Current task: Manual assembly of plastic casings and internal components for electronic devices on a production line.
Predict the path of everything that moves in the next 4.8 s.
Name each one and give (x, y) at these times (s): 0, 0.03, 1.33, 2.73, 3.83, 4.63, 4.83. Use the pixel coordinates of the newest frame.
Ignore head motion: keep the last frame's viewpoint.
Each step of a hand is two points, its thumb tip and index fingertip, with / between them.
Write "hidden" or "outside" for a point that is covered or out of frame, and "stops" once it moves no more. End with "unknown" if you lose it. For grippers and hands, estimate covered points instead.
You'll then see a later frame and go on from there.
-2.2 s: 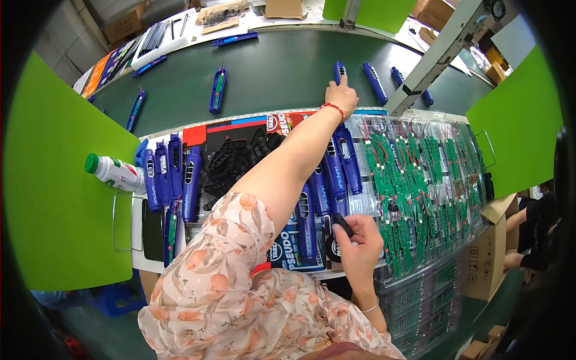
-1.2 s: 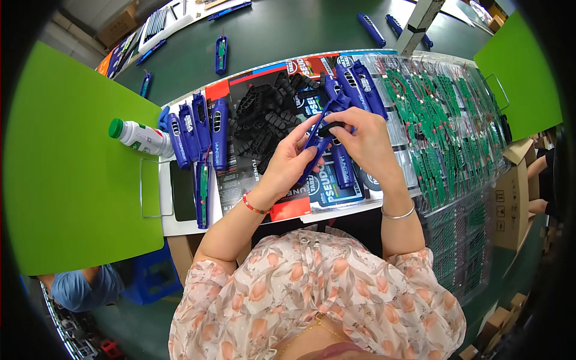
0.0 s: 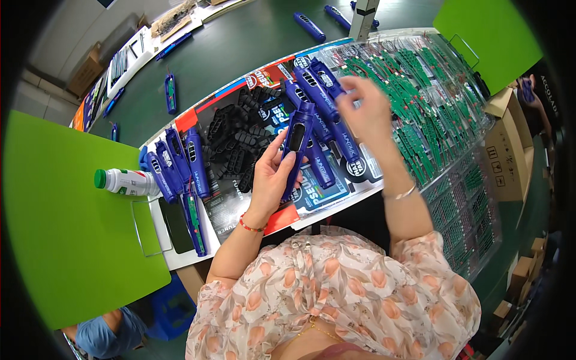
blue plastic casing: (296, 148) (296, 149) (286, 149) (281, 156) (272, 157) (269, 156) (267, 149)
green circuit board with wires: hidden hidden (353, 110) (256, 159) (246, 161) (253, 154) (254, 145)
left hand: (294, 154)/(287, 129) (295, 154)/(289, 129) (272, 143)/(282, 127) (285, 149)/(290, 126) (275, 146)/(285, 125) (283, 150)/(285, 127) (290, 152)/(282, 126)
right hand: (334, 103)/(336, 84) (349, 92)/(351, 79) (358, 88)/(366, 86) (306, 119)/(306, 116) (296, 122)/(296, 118) (296, 127)/(299, 117) (294, 131)/(299, 102)

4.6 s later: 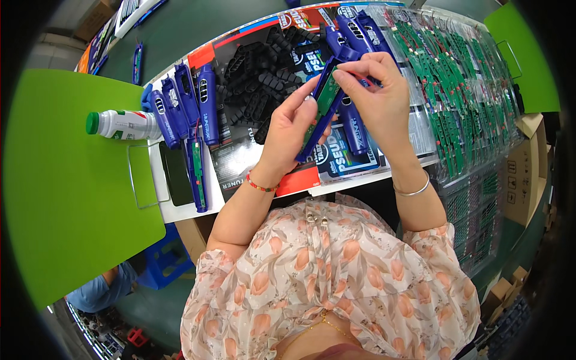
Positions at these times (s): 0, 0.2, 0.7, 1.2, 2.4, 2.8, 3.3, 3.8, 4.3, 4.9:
blue plastic casing: (320, 108) (321, 99) (322, 91) (215, 7) (144, 41) stops
blue plastic casing: outside outside outside outside (323, 68) (344, 97) (356, 108) (344, 101) (338, 101) (331, 107)
black rubber button pad: hidden hidden hidden hidden (341, 51) (339, 71) (341, 82) (330, 84) (331, 85) (338, 86)
green circuit board with wires: (324, 101) (322, 92) (323, 81) (215, 1) (144, 41) stops
green circuit board with wires: hidden hidden hidden hidden hidden hidden hidden (429, 69) (432, 65) (347, 108)
left hand: (316, 102)/(320, 77) (323, 106)/(316, 75) (316, 97)/(308, 67) (213, 5)/(211, 2) (300, 63)/(307, 45) (314, 86)/(320, 65) (320, 98)/(326, 76) (314, 95)/(321, 75) (311, 93)/(321, 76) (315, 97)/(327, 77)
right hand: (337, 79)/(342, 67) (333, 83)/(344, 50) (333, 79)/(355, 41) (293, 135)/(284, 122) (345, 48)/(349, 36) (341, 71)/(350, 58) (343, 92)/(355, 61) (429, 58)/(428, 56) (448, 44)/(457, 28) (368, 94)/(373, 71)

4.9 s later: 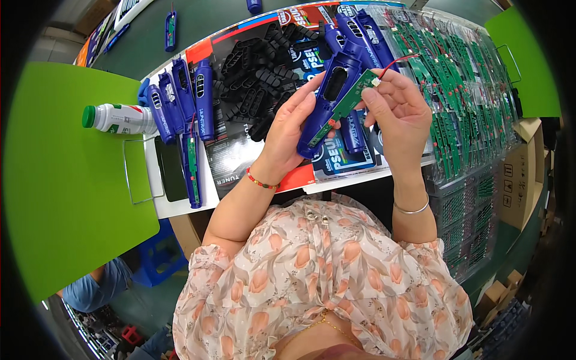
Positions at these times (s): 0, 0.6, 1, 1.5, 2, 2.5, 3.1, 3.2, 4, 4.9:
blue plastic casing: (328, 103) (322, 108) (327, 108) (306, 72) (183, 16) (123, 55) stops
blue plastic casing: (255, 5) (255, 5) (255, 5) (255, 5) (255, 5) outside (316, 83) (321, 86) (332, 98) (323, 95)
black rubber button pad: hidden hidden hidden hidden (273, 133) (261, 130) (330, 61) (330, 68) (328, 82) (326, 78)
green circuit board with wires: (344, 106) (331, 108) (331, 98) (308, 61) (182, 10) (123, 55) stops
left hand: (311, 94)/(325, 75) (313, 97)/(325, 78) (327, 107)/(327, 80) (302, 82)/(294, 54) (181, 24)/(180, 21) (221, 12)/(209, 4) (301, 72)/(310, 56) (305, 78)/(314, 60) (311, 90)/(321, 73) (305, 89)/(315, 71)
right hand: (366, 92)/(371, 69) (351, 89)/(353, 71) (343, 92)/(350, 68) (338, 85)/(362, 47) (288, 140)/(283, 131) (294, 138)/(287, 131) (335, 53)/(334, 39) (332, 60)/(331, 46) (402, 53)/(408, 50) (355, 88)/(369, 57)

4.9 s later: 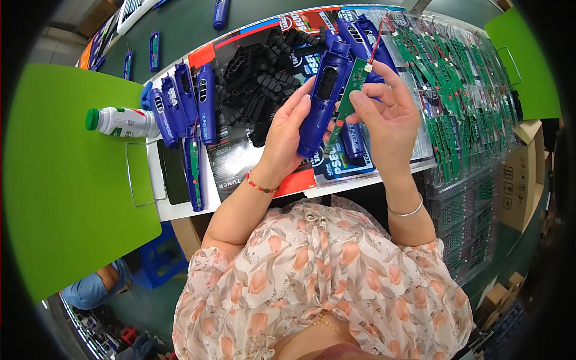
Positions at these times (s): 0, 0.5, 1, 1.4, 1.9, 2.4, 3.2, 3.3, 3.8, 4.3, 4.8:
blue plastic casing: (323, 101) (318, 100) (315, 109) (313, 88) outside (174, 26) stops
blue plastic casing: (220, 13) (220, 13) (220, 13) (220, 13) (220, 13) (190, 8) (322, 69) (325, 79) (350, 112) (364, 105) (339, 92)
black rubber button pad: hidden hidden hidden hidden (281, 110) (285, 110) (312, 62) (314, 67) (336, 87) (337, 87) (327, 81)
green circuit board with wires: (347, 102) (326, 106) (316, 107) (314, 80) outside (174, 26) stops
green circuit board with wires: hidden hidden hidden hidden hidden hidden hidden hidden hidden (436, 84) (431, 73)
left hand: (305, 95)/(315, 77) (303, 96)/(314, 77) (307, 99)/(317, 80) (314, 98)/(309, 73) (225, 3)/outside (198, 8)/(191, 9) (293, 72)/(299, 55) (298, 78)/(303, 61) (317, 99)/(320, 76) (322, 99)/(326, 77) (309, 93)/(316, 74)
right hand: (355, 94)/(368, 63) (336, 100)/(354, 73) (329, 97)/(337, 68) (333, 89)/(377, 45) (318, 118)/(315, 106) (290, 125)/(289, 121) (322, 57)/(324, 45) (324, 65)/(326, 52) (337, 87)/(342, 78) (429, 62)/(426, 60) (430, 59)/(438, 38)

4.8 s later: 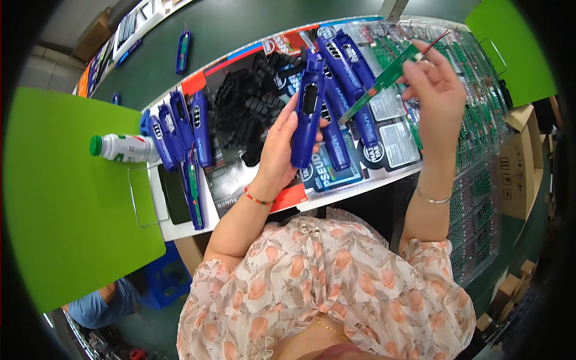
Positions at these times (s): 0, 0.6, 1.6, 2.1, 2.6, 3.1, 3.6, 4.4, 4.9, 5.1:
blue plastic casing: (308, 112) (304, 118) (321, 113) (223, 37) (211, 28) (191, 57) stops
blue plastic casing: (335, 139) (335, 139) (335, 139) (335, 139) (335, 139) (340, 126) (326, 142) (323, 143) (332, 148) (332, 143)
black rubber button pad: hidden hidden hidden hidden hidden (361, 96) (344, 111) (323, 123) stops
green circuit board with wires: (380, 84) (313, 125) (316, 109) (223, 35) (215, 40) (191, 56) stops
left hand: (293, 113)/(299, 93) (296, 114)/(305, 93) (311, 123)/(302, 93) (224, 39)/(219, 27) (215, 31)/(206, 22) (342, 145)/(336, 117) (299, 142)/(305, 117) (307, 144)/(308, 119) (312, 144)/(314, 120) (310, 140)/(315, 117)
right hand: (402, 65)/(410, 43) (335, 107)/(333, 87) (326, 106)/(343, 64) (288, 105)/(285, 102) (314, 113)/(309, 106) (357, 104)/(362, 84) (339, 120)/(343, 104) (322, 129)/(330, 115) (328, 131)/(337, 107) (372, 86)/(377, 75)

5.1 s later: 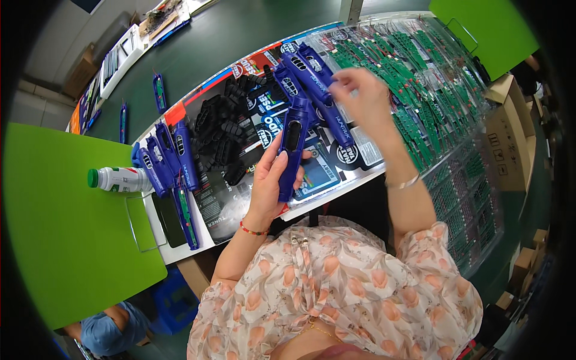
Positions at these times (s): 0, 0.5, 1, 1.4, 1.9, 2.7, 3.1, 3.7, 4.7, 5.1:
blue plastic casing: (292, 150) (288, 146) (284, 143) (278, 141) (277, 141) (280, 148) (276, 141) (193, 61) (187, 64) (187, 64)
blue plastic casing: (292, 88) (292, 88) (292, 88) (292, 88) (292, 88) (292, 88) (292, 88) (292, 88) (295, 92) (263, 112)
black rubber button pad: (292, 136) (291, 131) (288, 127) (282, 127) (280, 126) hidden hidden hidden hidden hidden
green circuit board with wires: hidden hidden (341, 99) (295, 130) (277, 149) (278, 139) (275, 130) (192, 54) (187, 63) (187, 63)
left hand: (283, 152)/(287, 130) (273, 143)/(283, 125) (271, 141)/(278, 122) (264, 140)/(275, 121) (262, 141)/(272, 121) (283, 149)/(277, 125) (280, 144)/(273, 120) (198, 57)/(194, 50) (302, 106)/(283, 95) (267, 125)/(259, 104)
right hand: (336, 91)/(340, 80) (392, 70)/(387, 65) (359, 74)/(354, 51) (322, 104)/(318, 87) (298, 128)/(298, 111) (291, 136)/(289, 110) (280, 128)/(290, 90) (290, 109)/(286, 99) (315, 95)/(320, 78) (314, 103)/(318, 88)

